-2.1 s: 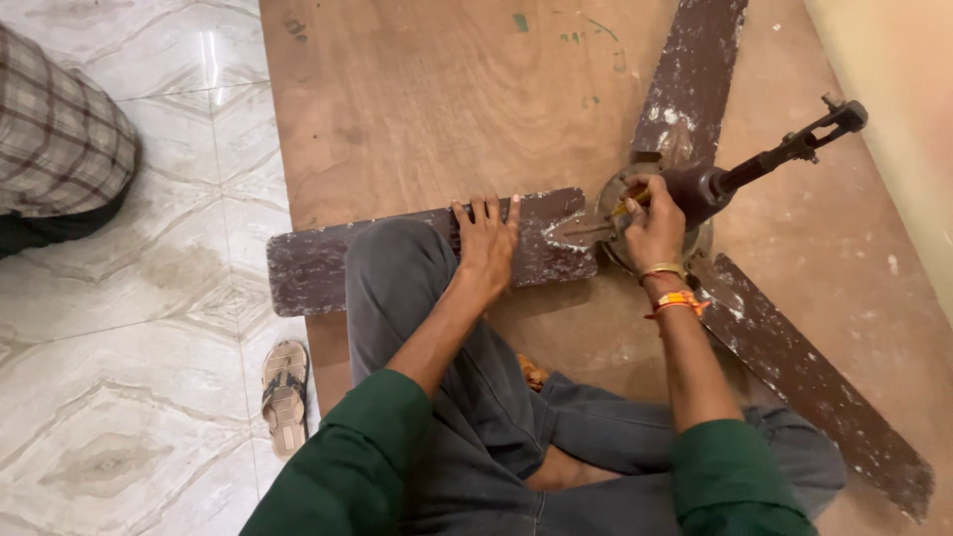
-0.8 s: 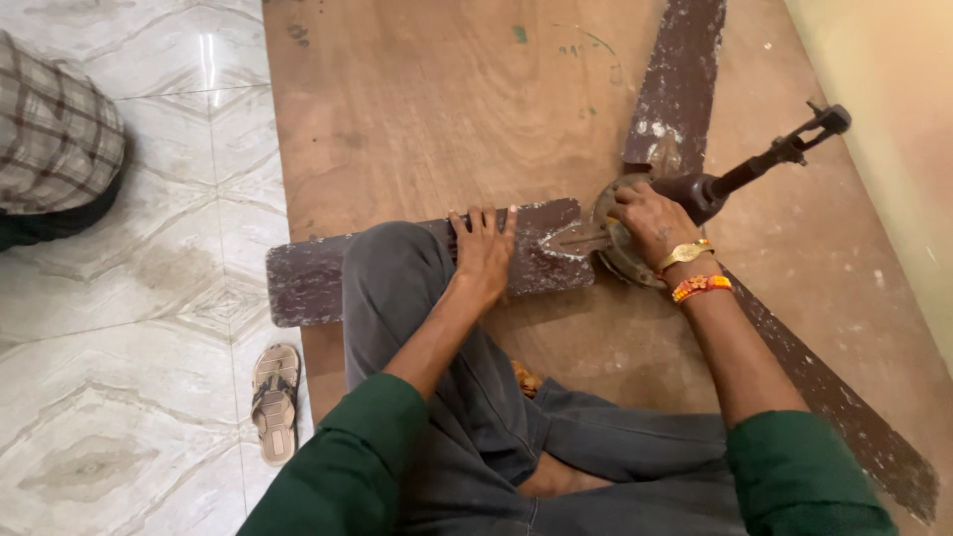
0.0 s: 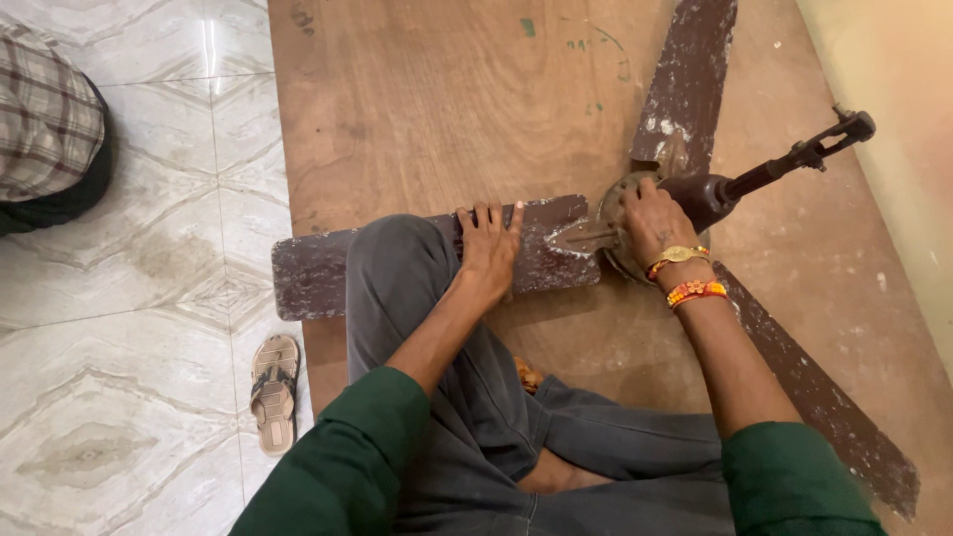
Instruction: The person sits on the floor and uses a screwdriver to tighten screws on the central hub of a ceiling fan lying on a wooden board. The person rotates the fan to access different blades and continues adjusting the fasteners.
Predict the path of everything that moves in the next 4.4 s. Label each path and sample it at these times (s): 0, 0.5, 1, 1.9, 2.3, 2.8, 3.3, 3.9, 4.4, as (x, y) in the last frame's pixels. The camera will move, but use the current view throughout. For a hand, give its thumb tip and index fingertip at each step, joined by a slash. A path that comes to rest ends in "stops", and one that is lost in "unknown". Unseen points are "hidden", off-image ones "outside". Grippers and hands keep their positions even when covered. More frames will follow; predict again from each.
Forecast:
yellow screwdriver: (621, 217) (622, 216) (617, 220) hidden hidden hidden (645, 215) (657, 274) (672, 238)
left hand: (502, 298)/(516, 202) (503, 301)/(514, 205) (506, 303)/(516, 207) (507, 304)/(518, 207) (510, 306)/(517, 206) (547, 321)/(566, 222) (551, 295)/(561, 232) (541, 327)/(556, 219) (527, 304)/(557, 216)
right hand: (632, 222)/(629, 200) (632, 225)/(627, 210) (634, 224)/(615, 213) (635, 221)/(630, 214) (630, 226)/(633, 212) (637, 229)/(632, 203) (662, 223)/(651, 200) (679, 281)/(690, 269) (690, 234)/(707, 216)

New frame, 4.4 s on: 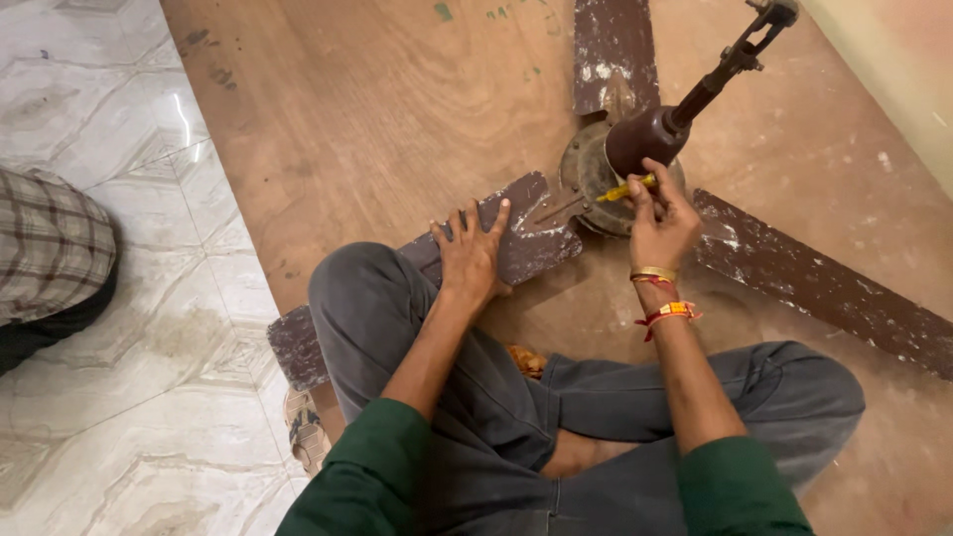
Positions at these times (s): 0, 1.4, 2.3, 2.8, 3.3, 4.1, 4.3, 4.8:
yellow screwdriver: (619, 192) (605, 190) (604, 187) (603, 186) (610, 174) (600, 299) (596, 304) hidden
right hand: (635, 183)/(647, 160) (610, 181)/(615, 147) (611, 181)/(620, 140) (613, 185)/(616, 144) (596, 179)/(609, 146) (594, 311)/(593, 287) (594, 269)/(603, 257) (577, 208)/(597, 210)

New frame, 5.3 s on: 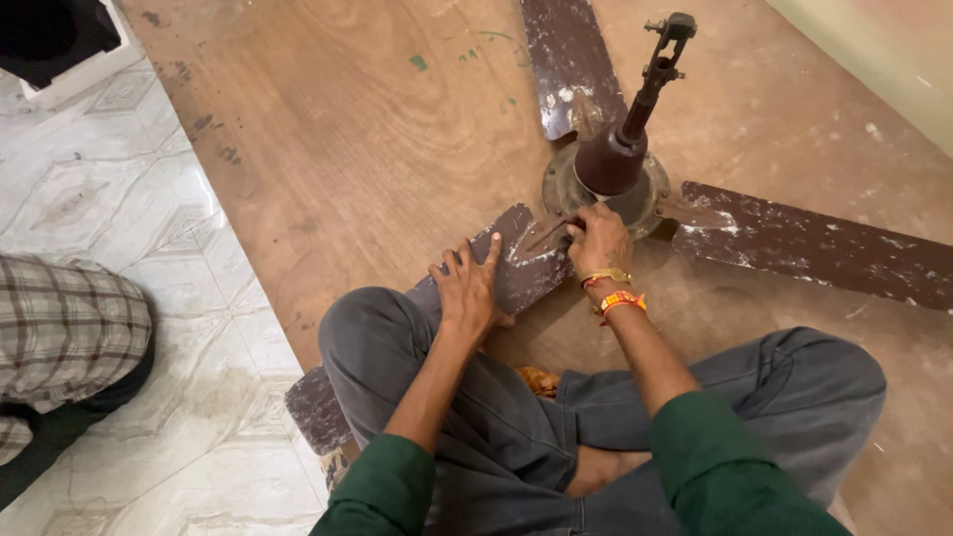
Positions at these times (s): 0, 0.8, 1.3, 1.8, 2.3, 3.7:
yellow screwdriver: hidden hidden (596, 324) (600, 205) (588, 204) (571, 212)
right hand: (570, 228)/(576, 222) (567, 224)/(575, 216) (599, 323)/(595, 309) (619, 192)/(619, 173) (605, 191)/(606, 173) (570, 199)/(562, 171)

